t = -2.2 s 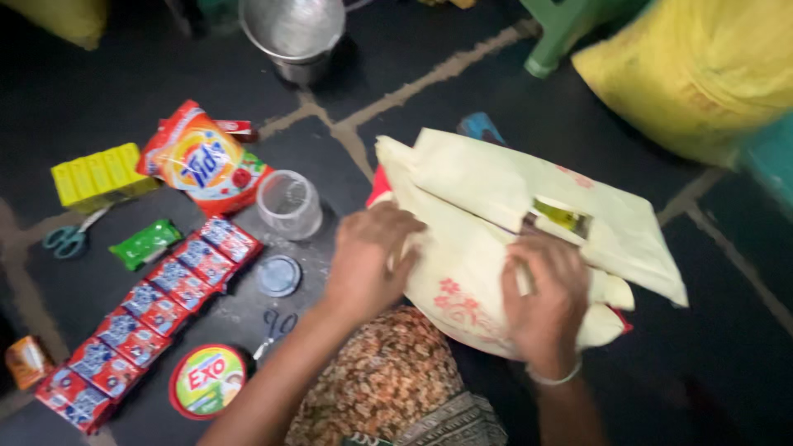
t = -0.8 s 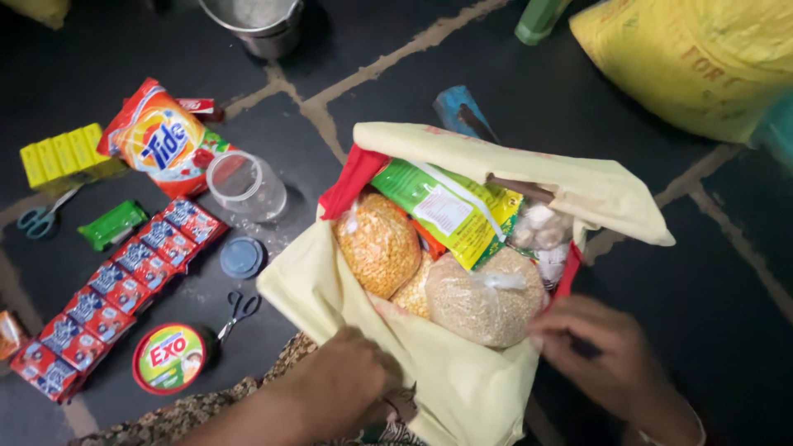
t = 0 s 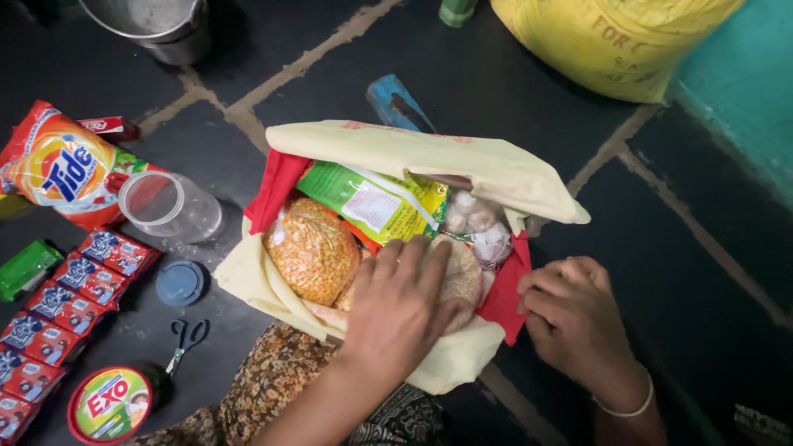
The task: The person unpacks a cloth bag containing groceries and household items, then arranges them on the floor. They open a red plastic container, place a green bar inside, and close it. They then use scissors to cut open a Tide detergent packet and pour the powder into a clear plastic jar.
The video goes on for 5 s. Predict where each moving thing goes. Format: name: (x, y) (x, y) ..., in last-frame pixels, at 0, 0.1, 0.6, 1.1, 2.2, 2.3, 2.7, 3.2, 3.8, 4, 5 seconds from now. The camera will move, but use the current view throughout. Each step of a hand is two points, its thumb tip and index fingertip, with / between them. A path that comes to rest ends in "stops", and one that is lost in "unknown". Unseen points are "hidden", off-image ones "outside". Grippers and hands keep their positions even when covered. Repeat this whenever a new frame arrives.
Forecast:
cream and red cloth bag: (403, 248) (400, 246) (402, 247) (414, 236) (457, 208) (457, 208) (457, 208) (457, 208) (474, 206) (459, 220) (417, 220)
clear bag of pale grain: (446, 282) (448, 281) (415, 297) (336, 276) hidden hidden (418, 259) (418, 259) (418, 259) (418, 259) hidden
single Surf Excel packet: hidden hidden (443, 250) (443, 250) (453, 242) (412, 253) (158, 302) (80, 318) (98, 312) stops
left hand: (461, 303)/(442, 251) (460, 302)/(443, 265) (399, 300)/(383, 298) (326, 276)/(289, 299) (432, 243)/(423, 224) (409, 269)/(401, 233) (181, 342)/(143, 337) (215, 353)/(172, 342) (315, 284)/(297, 263) (308, 282)/(309, 264) (329, 282)/(250, 248)
right hand: (527, 312)/(529, 312) (529, 314)/(528, 313) (519, 314)/(517, 314) (460, 307)/(453, 292) (470, 279)/(442, 254) (427, 292)/(402, 265) (182, 347)/(178, 319) (108, 317)/(86, 302) (388, 309)/(383, 291) (504, 225)/(505, 215) (411, 258)/(409, 223)

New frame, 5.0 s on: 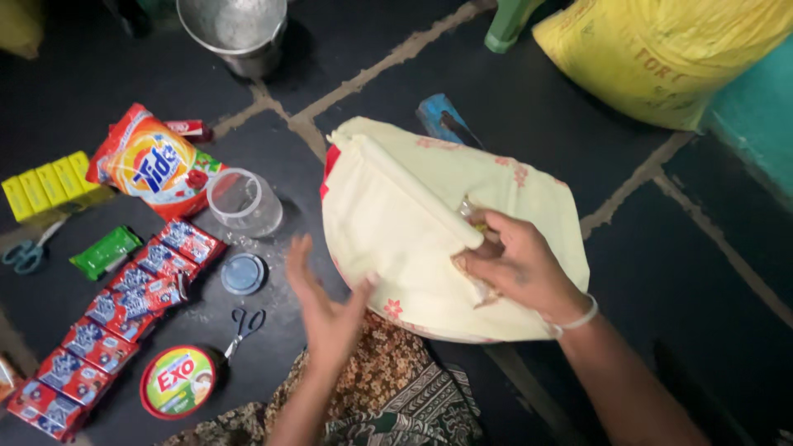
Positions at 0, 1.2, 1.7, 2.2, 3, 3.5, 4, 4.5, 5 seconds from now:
cream and red cloth bag: (452, 229) (684, 282) (661, 270) (604, 232) (604, 232) hidden hidden hidden hidden
red Exo tub: (181, 382) (181, 382) (181, 382) (181, 382) (181, 382) (222, 344) (118, 315) (83, 323) (60, 327)
red Exo lid: (178, 382) (178, 382) (178, 382) (178, 382) (178, 382) (219, 345) (119, 304) (80, 307) (50, 313)
left hand: (376, 280)/(309, 244) (641, 383)/(696, 308) (575, 355)/(592, 278) (289, 337)/(260, 296) (132, 377)/(95, 351) (75, 291)/(55, 275) (77, 310)/(124, 289) (84, 323)/(58, 318) (80, 316)/(45, 330)
right hand: (458, 259)/(456, 228) (780, 335)/(787, 336) (747, 308)/(763, 302) (590, 241)/(621, 214) (311, 256)/(308, 228) (234, 377)/(189, 314) (102, 353)/(82, 277) (107, 321)/(102, 313) (82, 307)/(76, 297)

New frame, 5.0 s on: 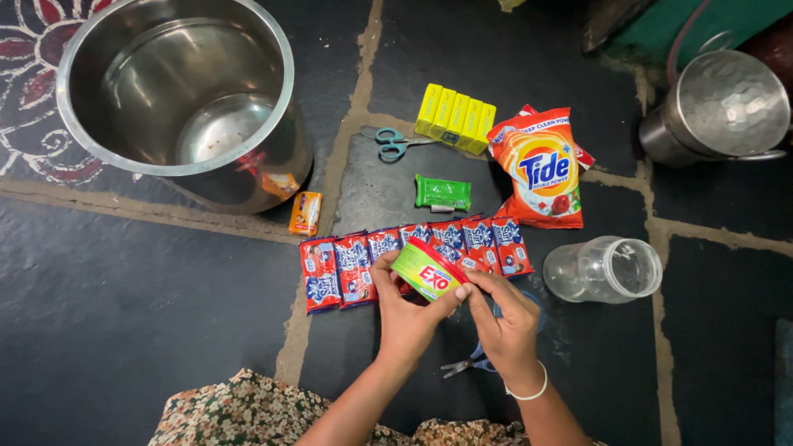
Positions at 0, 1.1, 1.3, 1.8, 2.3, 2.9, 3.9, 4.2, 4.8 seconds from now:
red Exo tub: (428, 273) (422, 271) (445, 273) (466, 263) (493, 275) (480, 282) stops
red Exo lid: (437, 259) (427, 257) (453, 270) (467, 261) (497, 256) (480, 265) stops
left hand: (458, 289)/(405, 255) (391, 258)/(407, 240) (404, 258)/(417, 232) (434, 272)/(430, 233) (446, 280)/(443, 257) (455, 290)/(446, 271) (450, 289)/(447, 277) (460, 301)/(448, 281) (468, 321)/(449, 275)
right hand: (469, 286)/(472, 273) (457, 302)/(464, 263) (443, 320)/(453, 263) (459, 314)/(490, 248) (538, 271)/(481, 252) (530, 277)/(466, 262) (520, 278)/(464, 268) (524, 281)/(471, 266) (520, 280)/(480, 260)

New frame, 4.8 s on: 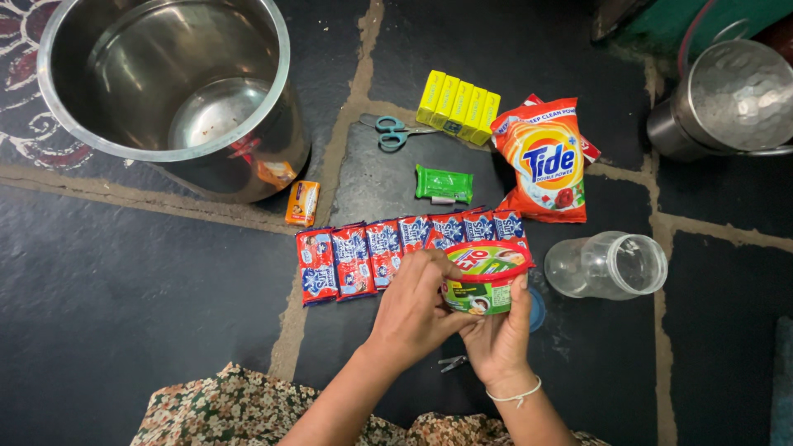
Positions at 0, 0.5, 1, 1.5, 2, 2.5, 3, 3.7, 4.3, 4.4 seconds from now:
red Exo tub: (483, 280) (489, 278) (488, 272) (493, 274) (488, 283) (480, 290) (489, 278) (540, 282) (509, 295) (499, 288)
red Exo lid: (486, 260) (489, 263) (488, 262) (486, 266) (475, 279) (467, 287) (477, 269) (422, 238) (425, 283) (413, 312)
round green dishwash bar: hidden hidden hidden hidden hidden hidden hidden (538, 283) (508, 292) (488, 288)
dark green scrub pad: hidden hidden hidden hidden hidden hidden hidden (537, 283) (512, 292) (493, 288)
left hand: (473, 320)/(454, 272) (478, 325)/(457, 293) (475, 316)/(460, 286) (461, 309)/(469, 294) (470, 335)/(468, 323) (472, 339)/(462, 330) (468, 324)/(465, 296) (403, 263)/(400, 224) (415, 265)/(411, 247) (418, 262)/(425, 250)
right hand: (526, 278)/(485, 256) (533, 287)/(491, 256) (535, 285)/(487, 256) (534, 278)/(490, 254) (516, 282)/(481, 269) (505, 283)/(474, 276) (510, 278)/(477, 270) (601, 274)/(537, 246) (568, 279)/(501, 241) (540, 288)/(494, 240)

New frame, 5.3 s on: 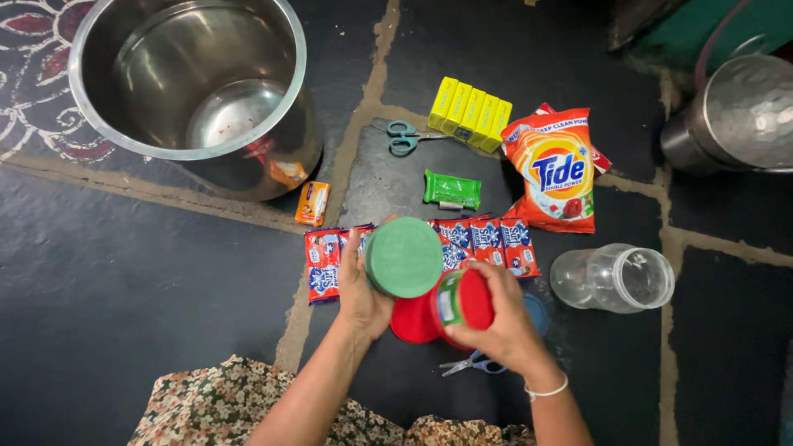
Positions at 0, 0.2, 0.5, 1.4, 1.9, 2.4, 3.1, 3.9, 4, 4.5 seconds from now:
red Exo tub: (463, 304) (452, 311) (482, 360) (482, 360) (482, 360) (494, 360) (460, 260) (468, 291) stops
round green dishwash bar: (404, 256) (401, 252) (462, 275) (517, 271) outside (631, 356) (596, 268) (514, 285) (492, 299) (469, 297)
dark green scrub pad: (466, 285) (461, 284) (451, 283) (413, 327) (388, 333) stops
left hand: (351, 230)/(398, 217) (358, 231)/(396, 216) (453, 284)/(446, 244) (412, 303)/(436, 277) (461, 343)/(472, 310) (488, 396)/(511, 340) (410, 246)/(446, 244) (426, 261)/(462, 262) (428, 263)/(464, 267) (427, 263)/(466, 268)
right hand: (450, 328)/(475, 262) (435, 326)/(465, 259) (493, 278)/(462, 259) (522, 282)/(520, 255) outside/(628, 416) outside (593, 282)/(608, 248) (513, 306)/(541, 273) (493, 320)/(506, 285) (484, 300)/(501, 269)

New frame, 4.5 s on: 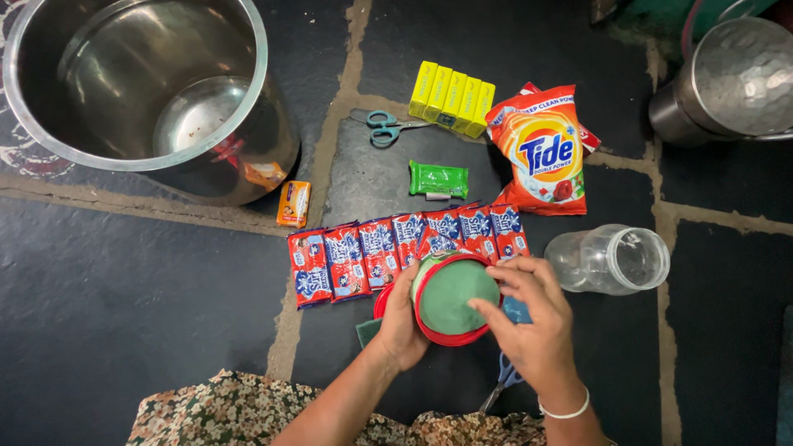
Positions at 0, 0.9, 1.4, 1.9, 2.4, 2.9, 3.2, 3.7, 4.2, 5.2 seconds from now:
red Exo tub: (455, 297) (356, 227) (324, 222) (349, 235) (392, 250) (400, 251) (416, 262) (395, 203) (346, 181) (316, 189)
red Exo lid: (387, 304) (387, 304) (387, 304) (387, 304) (387, 304) (387, 304) (387, 304) (387, 304) (387, 304) (369, 198)
round green dishwash bar: (457, 297) (360, 226) (333, 222) (358, 234) (397, 248) (402, 251) (417, 261) (397, 203) (348, 181) (316, 190)
green wrapped soap bar: (439, 180) (439, 180) (414, 165) (352, 229) (385, 239) (396, 252) (413, 262) (397, 205) (347, 181) (315, 189)
left hand: (412, 263)/(454, 265) (306, 229)/(348, 205) (290, 231)/(323, 208) (320, 234)/(366, 214) (352, 239)/(392, 228) (353, 240)/(395, 228) (373, 236)/(414, 235) (315, 210)/(310, 195) (268, 206)/(252, 188) (265, 217)/(247, 197)
right hand: (472, 302)/(488, 268) (447, 260)/(453, 231) (416, 186)/(424, 155) (339, 258)/(370, 222) (369, 329)/(384, 261) (468, 272)/(459, 238) (452, 259)/(445, 248) (435, 190)/(429, 181) (377, 163)/(380, 159) (398, 219)/(400, 203)

